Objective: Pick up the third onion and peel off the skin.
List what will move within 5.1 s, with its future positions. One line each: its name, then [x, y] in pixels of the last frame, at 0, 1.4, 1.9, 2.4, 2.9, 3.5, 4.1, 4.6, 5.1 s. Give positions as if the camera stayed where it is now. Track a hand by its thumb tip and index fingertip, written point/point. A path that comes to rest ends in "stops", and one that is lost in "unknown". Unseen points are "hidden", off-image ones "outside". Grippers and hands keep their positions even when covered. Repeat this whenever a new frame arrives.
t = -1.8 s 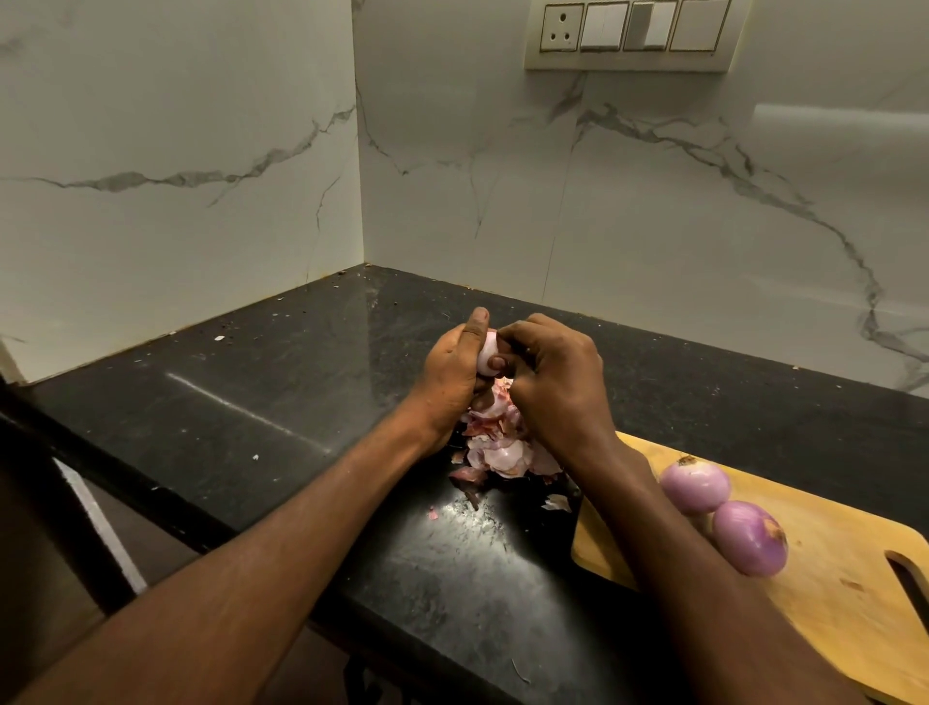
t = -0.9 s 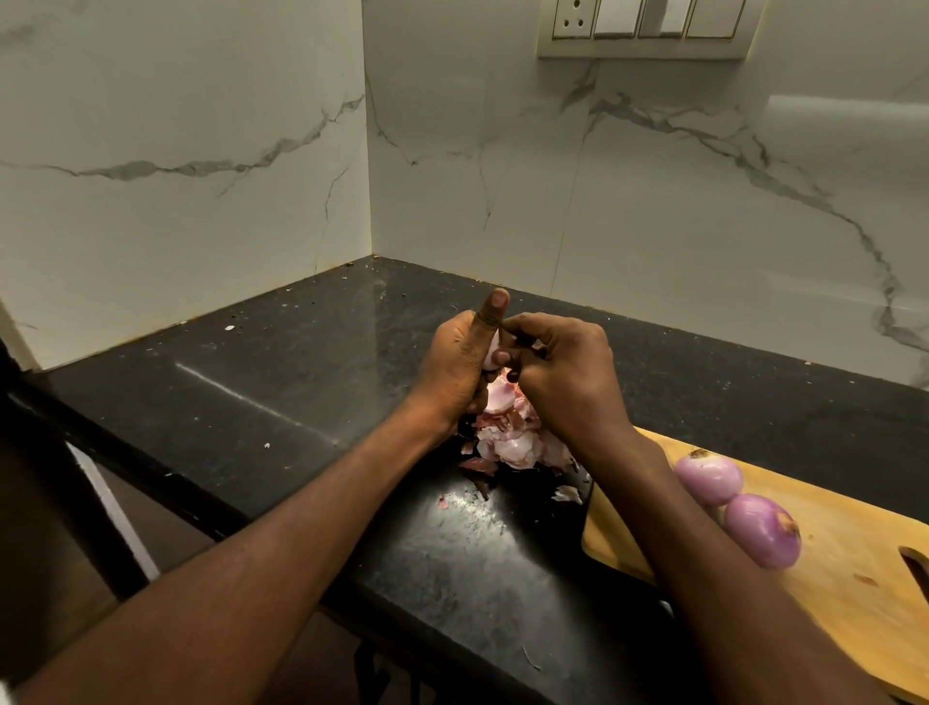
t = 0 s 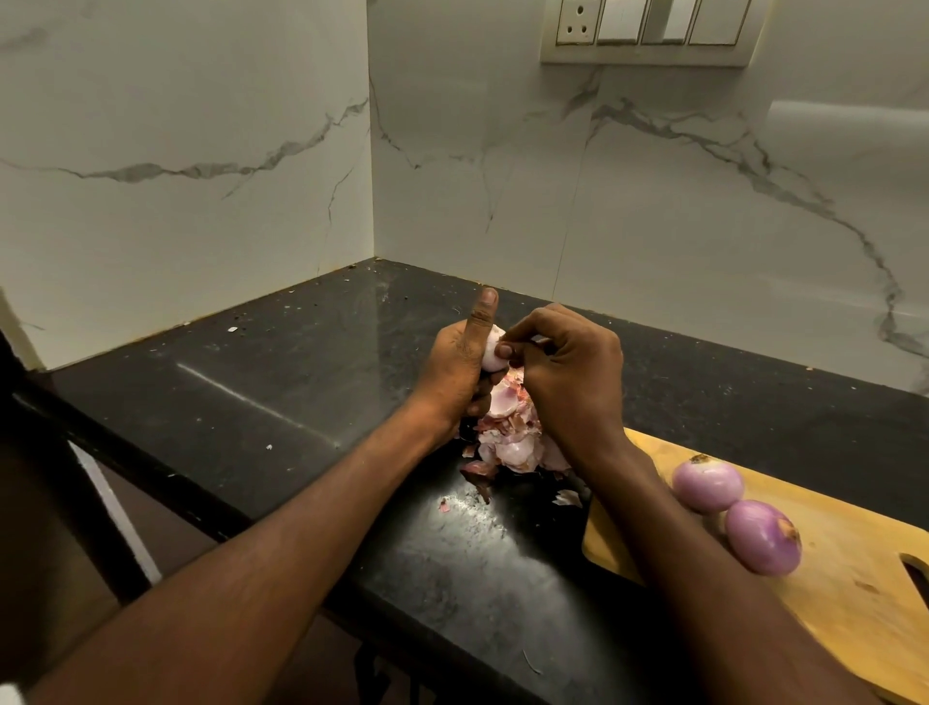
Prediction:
small pale red onion: [493, 349] [484, 336] [478, 334] [497, 343] [493, 335] [486, 330] [482, 352] [486, 331] [494, 344]
left hand: [491, 293]/[501, 358] [469, 283]/[493, 334] [455, 280]/[489, 341] [484, 290]/[493, 330] [471, 297]/[490, 317] [513, 338]/[505, 320] [477, 289]/[504, 341] [475, 310]/[493, 306] [495, 311]/[505, 308]
right hand: [523, 343]/[509, 340] [516, 349]/[501, 335] [515, 348]/[509, 348] [513, 341]/[518, 348] [532, 326]/[526, 317] [567, 336]/[547, 318] [532, 329]/[531, 329] [537, 337]/[524, 324] [522, 348]/[513, 333]

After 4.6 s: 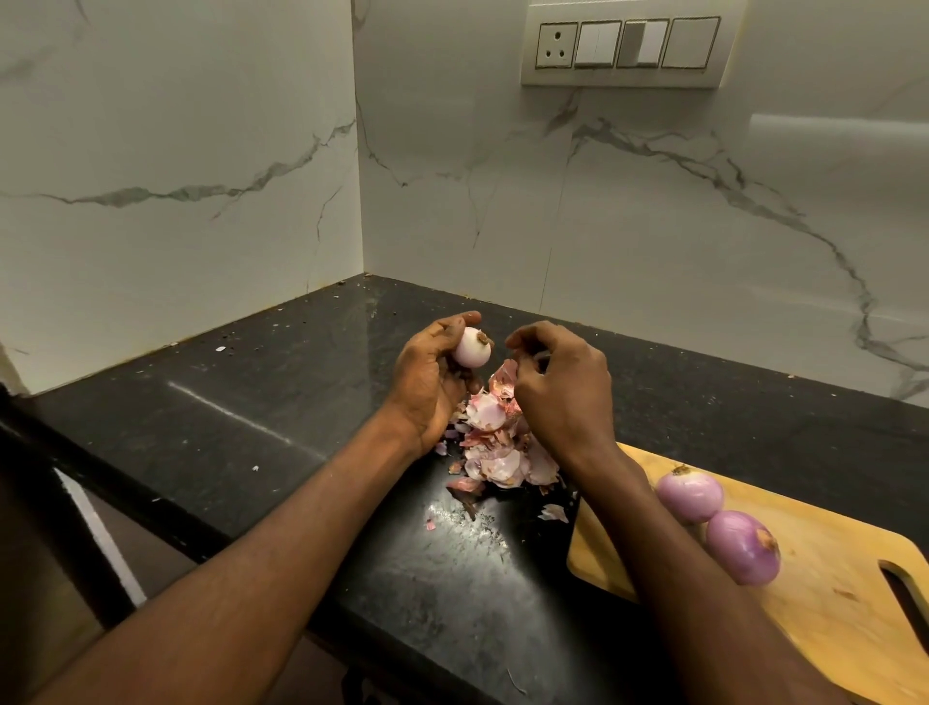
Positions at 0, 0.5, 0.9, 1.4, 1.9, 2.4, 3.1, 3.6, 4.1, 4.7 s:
small pale red onion: [472, 347] [479, 360] [480, 346] [492, 346] [491, 346] [499, 341] [487, 358] [476, 357] [483, 361] [498, 370]
left hand: [460, 327]/[478, 322] [479, 328]/[489, 325] [483, 316]/[481, 324] [499, 347]/[491, 324] [494, 345]/[487, 325] [484, 335]/[488, 323] [469, 310]/[505, 350] [449, 311]/[488, 349] [461, 310]/[495, 353] [488, 313]/[503, 345]
right hand: [521, 352]/[509, 340] [507, 364]/[497, 349] [526, 338]/[508, 355] [554, 349]/[527, 327] [546, 327]/[538, 331] [527, 335]/[515, 316] [505, 338]/[484, 352] [534, 345]/[521, 316] [525, 332]/[515, 360] [507, 341]/[496, 351]

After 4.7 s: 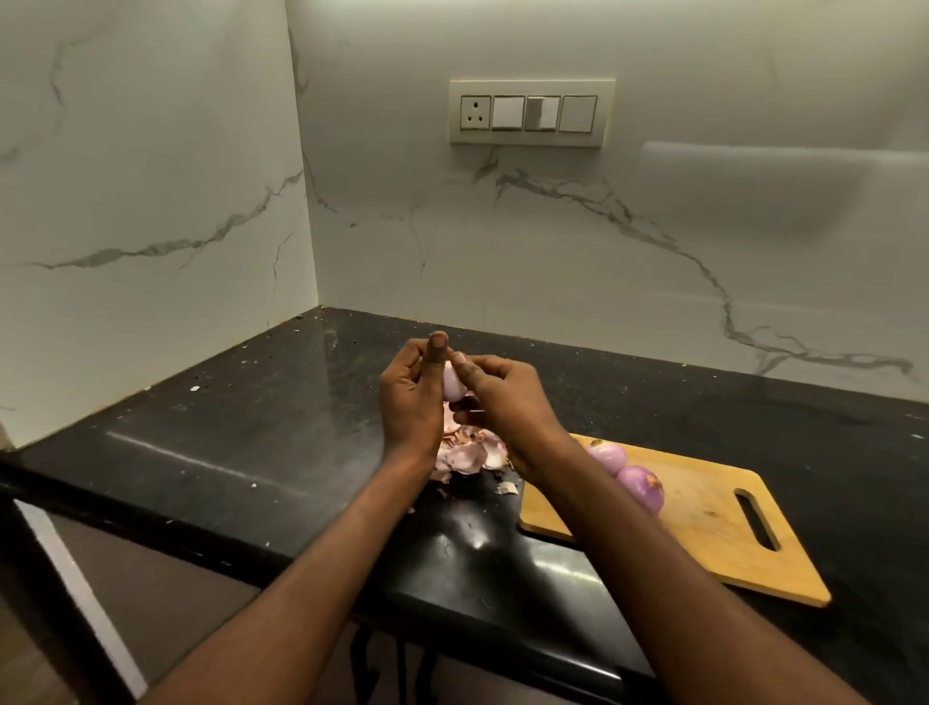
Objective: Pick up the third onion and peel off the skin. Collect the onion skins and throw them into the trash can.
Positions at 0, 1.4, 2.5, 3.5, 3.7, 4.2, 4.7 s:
small pale red onion: [453, 381] [682, 483] hidden hidden hidden [683, 488] [683, 488]
pile of onion skins: [467, 448] [467, 448] [467, 448] [467, 420] [464, 418] [463, 410] [352, 426]
left hand: [441, 337]/[454, 361] [632, 430]/[609, 420] [448, 501]/[409, 399] [444, 461]/[444, 429] [449, 458]/[457, 428] [453, 444]/[452, 426] [348, 439]/[347, 427]
right hand: [457, 358]/[449, 366] [714, 462]/[700, 446] [494, 453]/[517, 379] [494, 457]/[469, 407] [483, 458]/[465, 422] [468, 431]/[468, 426] [369, 419]/[364, 426]

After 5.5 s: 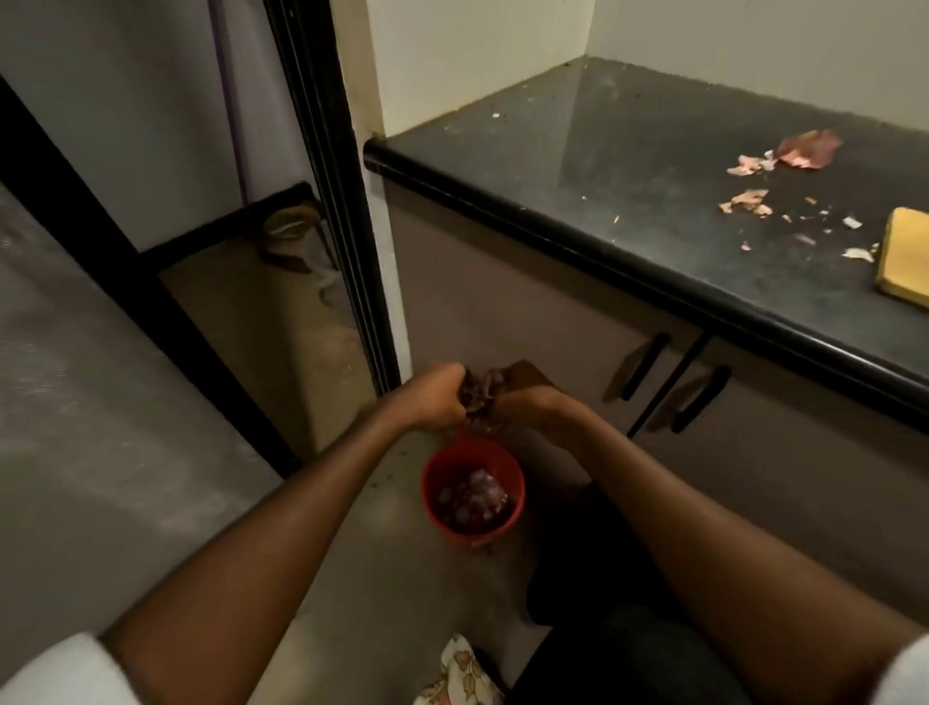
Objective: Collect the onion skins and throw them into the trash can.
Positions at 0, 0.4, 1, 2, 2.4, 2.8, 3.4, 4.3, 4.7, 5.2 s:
pile of onion skins: [480, 397] [482, 435] [477, 479] [477, 495] stops
small bunch of onion skin pieces: [784, 167] [784, 167] [784, 167] [784, 167] [784, 167] [784, 167] [745, 193] [755, 202] [754, 202] [748, 196]
left hand: [456, 413]/[463, 402] [481, 448]/[467, 435] [452, 468]/[452, 447] [594, 206]/[609, 164] [792, 216]/[743, 160] [751, 120]/[718, 106] [769, 118]/[751, 119] [810, 131]/[756, 156] [792, 116]/[767, 147] [780, 105]/[751, 131]
right hand: [477, 409]/[484, 405] [474, 448]/[480, 438] [498, 455]/[501, 442] [648, 236]/[643, 294] [913, 103]/[884, 112] [849, 77]/[814, 123] [799, 139]/[772, 125] outside [853, 158]/[857, 164] [848, 126]/[801, 171]

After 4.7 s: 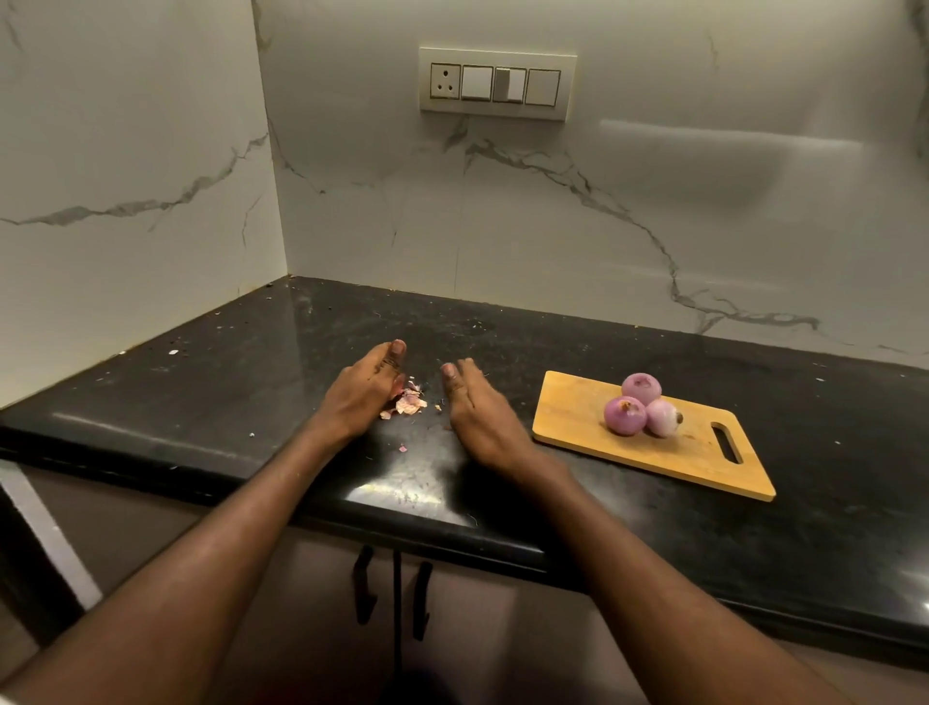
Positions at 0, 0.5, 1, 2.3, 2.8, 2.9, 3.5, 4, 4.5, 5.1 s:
small bunch of onion skin pieces: [408, 400] [404, 395] [382, 406] [404, 423] [335, 465] [281, 498] outside hidden hidden hidden
left hand: [401, 340]/[408, 354] [390, 334]/[394, 343] [366, 325]/[380, 352] [396, 436]/[395, 419] [315, 476]/[324, 468] [263, 507]/[275, 506] outside/[190, 704] outside [173, 569]/[190, 543] [250, 567]/[263, 512]
right hand: [447, 367]/[467, 358] [442, 341]/[440, 365] [392, 343]/[390, 371] [417, 431]/[407, 421] [338, 475]/[331, 477] [286, 501]/[284, 503] outside/[233, 688] outside [204, 562]/[186, 537] [386, 447]/[386, 436]

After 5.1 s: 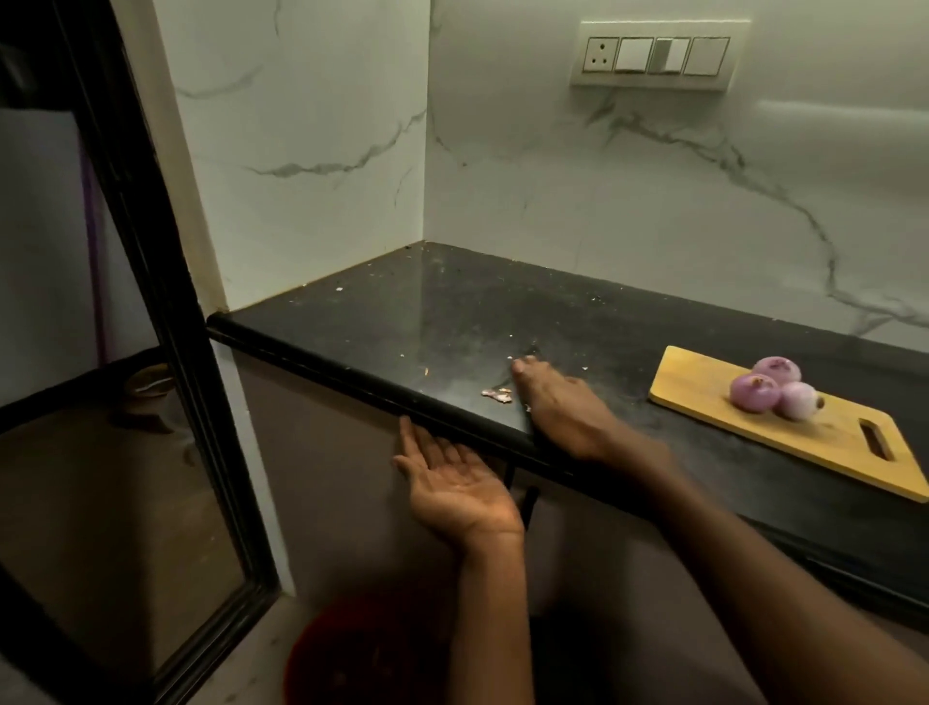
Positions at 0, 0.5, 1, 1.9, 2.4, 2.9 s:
tiny onion skin scraps: [499, 394] [498, 390] [503, 396] hidden hidden [422, 461]
left hand: [403, 450]/[412, 414] [408, 448]/[404, 419] [385, 443]/[386, 408] unknown
right hand: [519, 377]/[513, 374] [522, 369]/[514, 356] [545, 344]/[569, 359] [469, 359]/[467, 370] unknown

